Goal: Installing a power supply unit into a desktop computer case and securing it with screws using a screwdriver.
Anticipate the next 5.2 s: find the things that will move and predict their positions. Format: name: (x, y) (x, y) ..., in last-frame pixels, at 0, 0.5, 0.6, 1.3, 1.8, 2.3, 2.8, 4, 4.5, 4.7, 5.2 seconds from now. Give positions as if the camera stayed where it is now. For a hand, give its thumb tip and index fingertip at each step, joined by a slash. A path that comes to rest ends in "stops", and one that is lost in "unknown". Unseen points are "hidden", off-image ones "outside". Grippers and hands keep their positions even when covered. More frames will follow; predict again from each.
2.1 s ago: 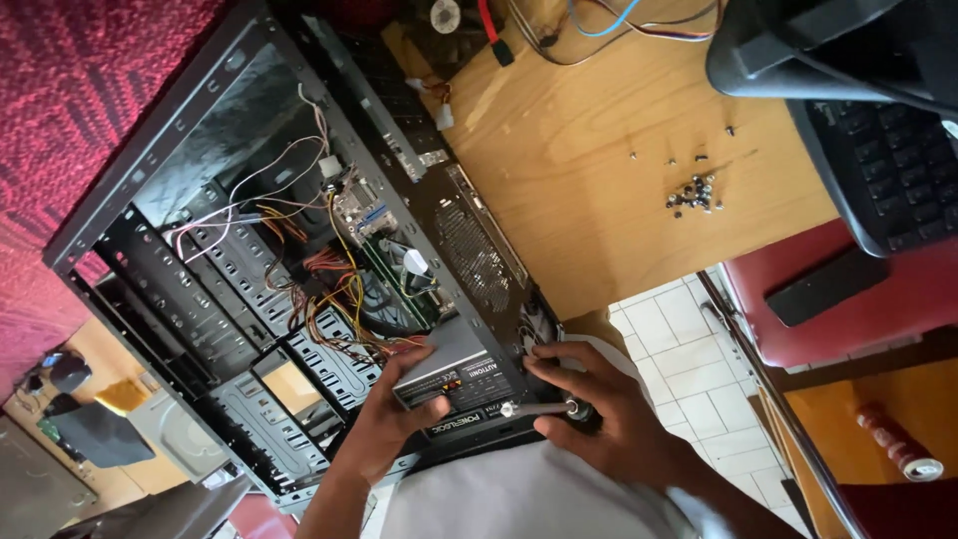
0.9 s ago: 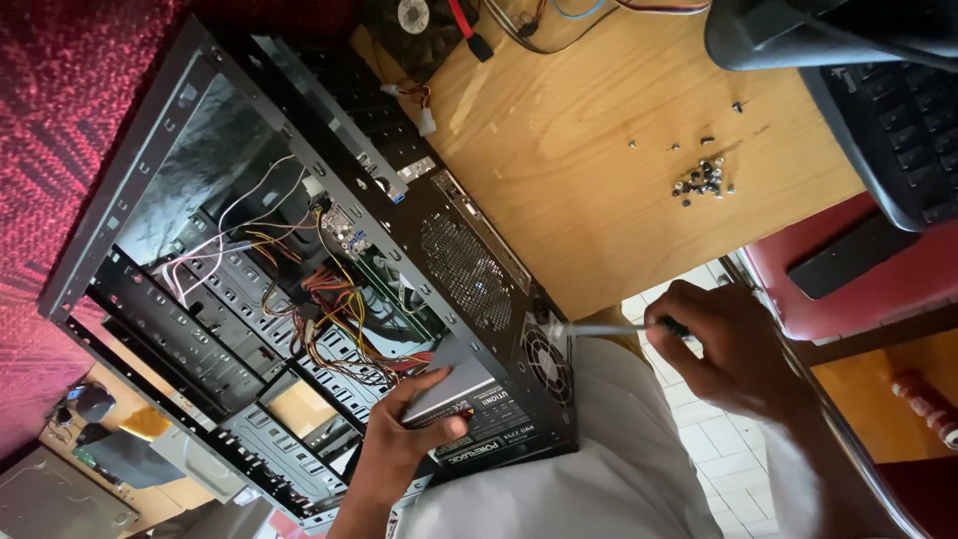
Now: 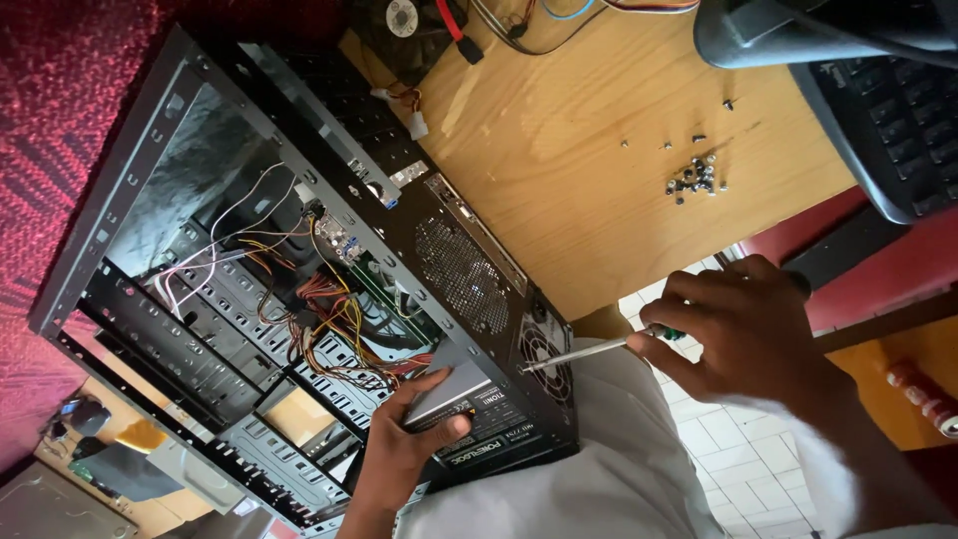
green-handled screwdriver: (635, 338) (631, 332) (629, 330) (637, 309) (635, 299) (628, 305) (634, 295) (619, 311) (623, 293) (625, 296) (624, 305)
small silver screw: (525, 368) (519, 369) (518, 369) (529, 346) hidden hidden hidden (521, 340) stops
left hand: (462, 416)/(450, 373) (461, 417)/(450, 374) (462, 418)/(451, 375) (475, 511)/(426, 399) (462, 529)/(396, 393) outside/(410, 414) outside/(409, 417) outside/(414, 424) outside/(403, 427) outside/(402, 425) (457, 537)/(403, 422)
right hand: (626, 331)/(653, 323) (616, 325)/(652, 314) (612, 324)/(653, 312) (697, 315)/(660, 291) (669, 327)/(626, 267) (684, 309)/(655, 287) (668, 315)/(642, 285) (685, 345)/(648, 290) (661, 311)/(652, 258) (660, 334)/(645, 261) (686, 311)/(671, 290)

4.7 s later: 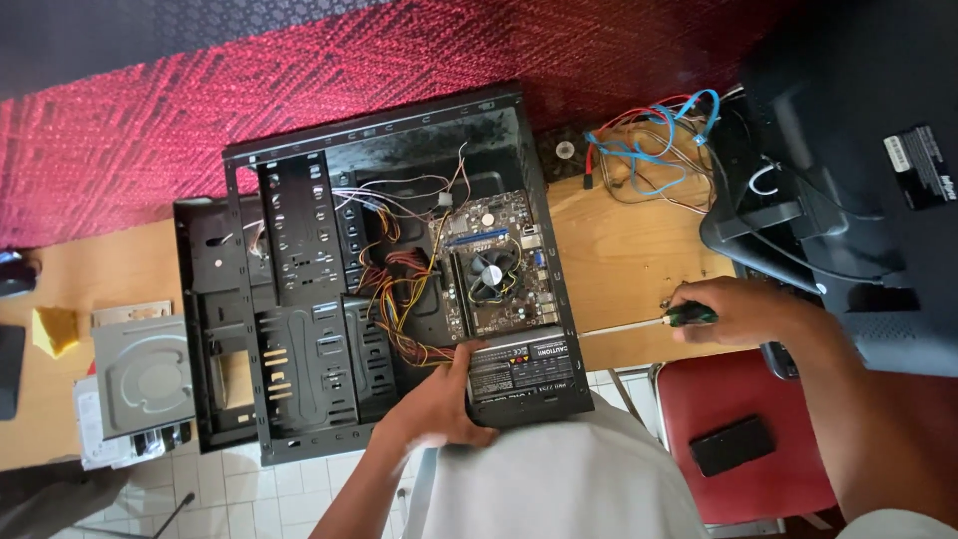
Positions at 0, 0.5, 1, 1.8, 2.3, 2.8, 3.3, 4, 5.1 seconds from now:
right hand: (680, 339)/(672, 308) (698, 328)/(693, 314) (697, 336)/(674, 310) (691, 335)/(682, 315) (685, 341)/(685, 319) (677, 334)/(703, 341) (695, 343)/(681, 323) (701, 349)/(676, 326) (689, 328)/(688, 328)

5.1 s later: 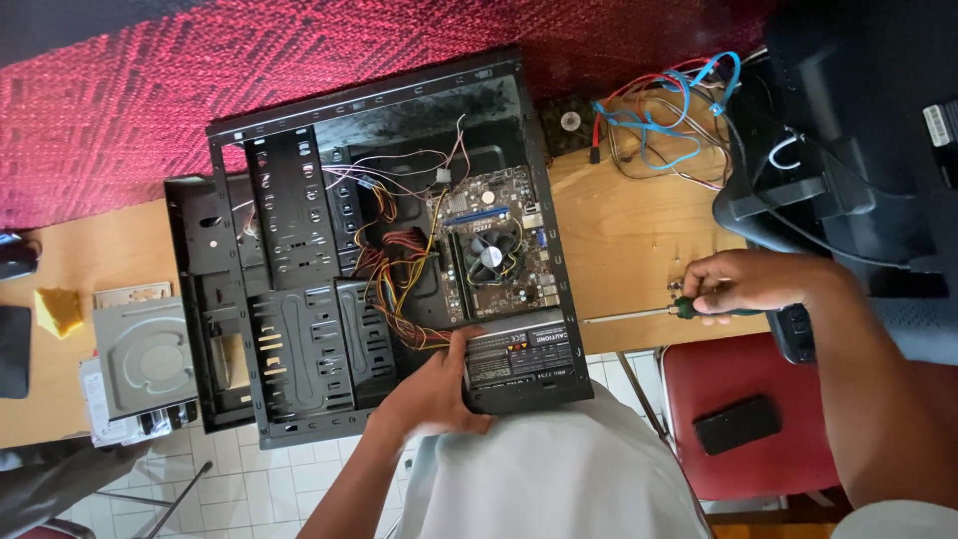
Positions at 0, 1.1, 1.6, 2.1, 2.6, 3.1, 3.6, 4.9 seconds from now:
right hand: (697, 312)/(695, 311) (696, 317)/(687, 304) (701, 323)/(696, 297) (690, 309)/(703, 316) (703, 326)/(703, 297) (694, 308)/(706, 320) (707, 332)/(686, 294) (702, 333)/(683, 302)

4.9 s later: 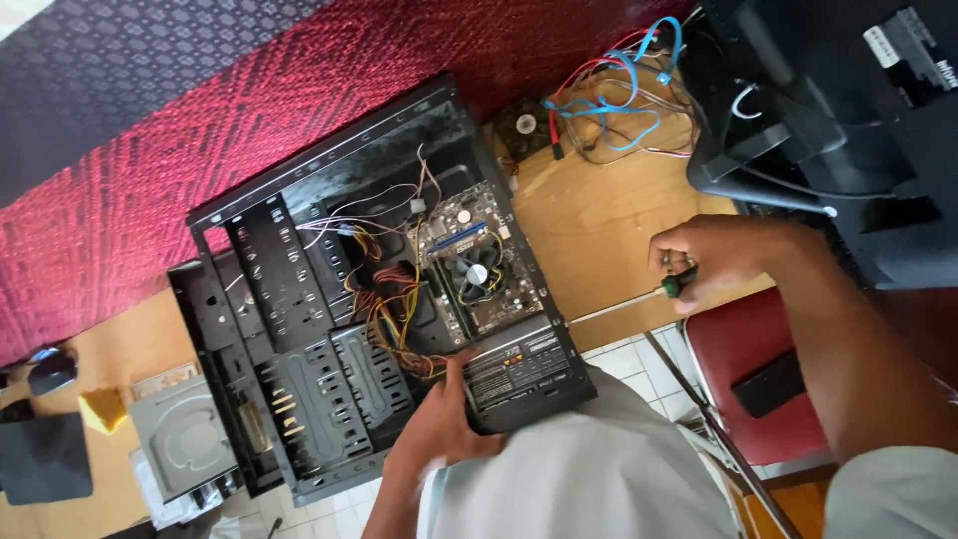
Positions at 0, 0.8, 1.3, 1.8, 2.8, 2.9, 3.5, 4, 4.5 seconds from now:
left hand: (504, 439)/(475, 349) (505, 439)/(476, 351) (506, 438)/(477, 350) (505, 439)/(476, 350) (502, 441)/(476, 350) (504, 441)/(476, 351) (507, 442)/(472, 349) (512, 420)/(464, 348) (510, 436)/(464, 355)
right hand: (684, 309)/(661, 282) (681, 318)/(653, 272) (680, 306)/(658, 270) (667, 293)/(666, 287) (679, 301)/(663, 279) stops

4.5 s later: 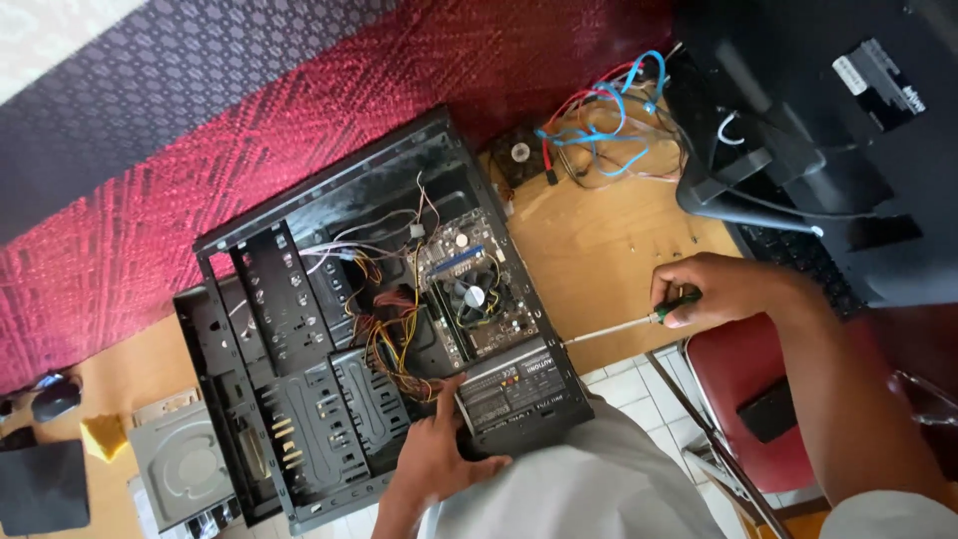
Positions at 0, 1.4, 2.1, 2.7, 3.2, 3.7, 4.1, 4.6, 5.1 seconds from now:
green-handled screwdriver: (642, 320) (638, 312) (659, 311) (710, 231) (700, 250) (703, 263) (696, 268) (713, 277) (714, 288)
left hand: (509, 460)/(463, 378) (507, 457)/(458, 373) (511, 461)/(463, 374) (477, 415)/(470, 378) (472, 417)/(466, 381) stops
right hand: (671, 323)/(661, 316) (659, 308)/(649, 308) (668, 318)/(665, 311) (710, 258)/(707, 257) (703, 279)/(700, 274) (695, 301)/(701, 284) (688, 294)/(695, 282) (693, 297)/(702, 296) (683, 297)/(684, 292)

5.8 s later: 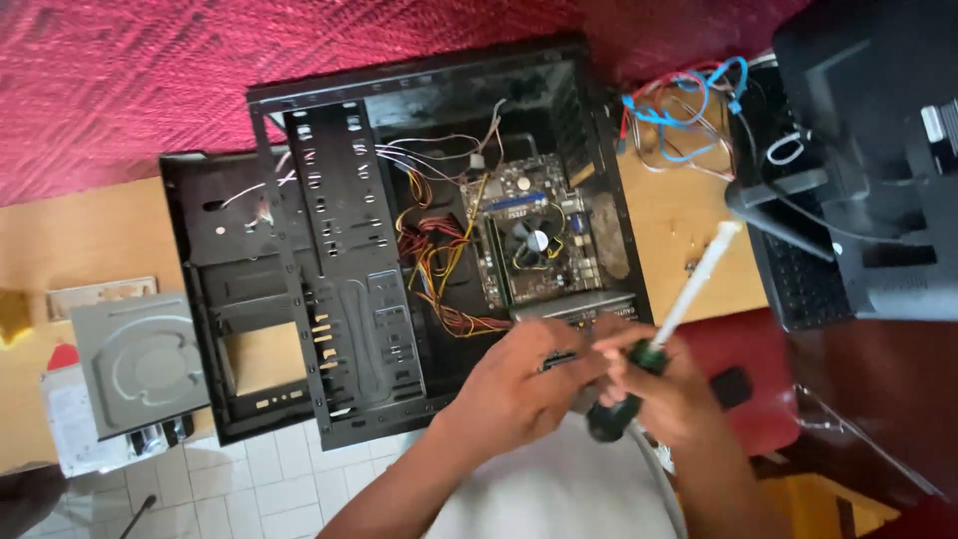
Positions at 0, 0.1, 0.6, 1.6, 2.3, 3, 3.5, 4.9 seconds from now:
green-handled screwdriver: (659, 338) (633, 328) (638, 346) (672, 358) (643, 365) (767, 274) (725, 306) (719, 339)
small silver screw: hidden hidden (531, 325) (571, 344) (589, 312) (718, 225) (658, 296) (645, 344)
left hand: (573, 369)/(601, 351) (569, 359)/(580, 335) (532, 338)/(533, 321) (576, 348)/(575, 337) (625, 334)/(636, 324) (593, 357)/(517, 299) (600, 362)/(549, 303) (614, 356)/(550, 300)
right hand: (615, 369)/(602, 348) (591, 354)/(579, 342) (641, 379)/(621, 328) (689, 383)/(679, 356) (676, 382)/(631, 369) (786, 288)/(765, 268) (743, 320)/(720, 300) (726, 342)/(705, 334)

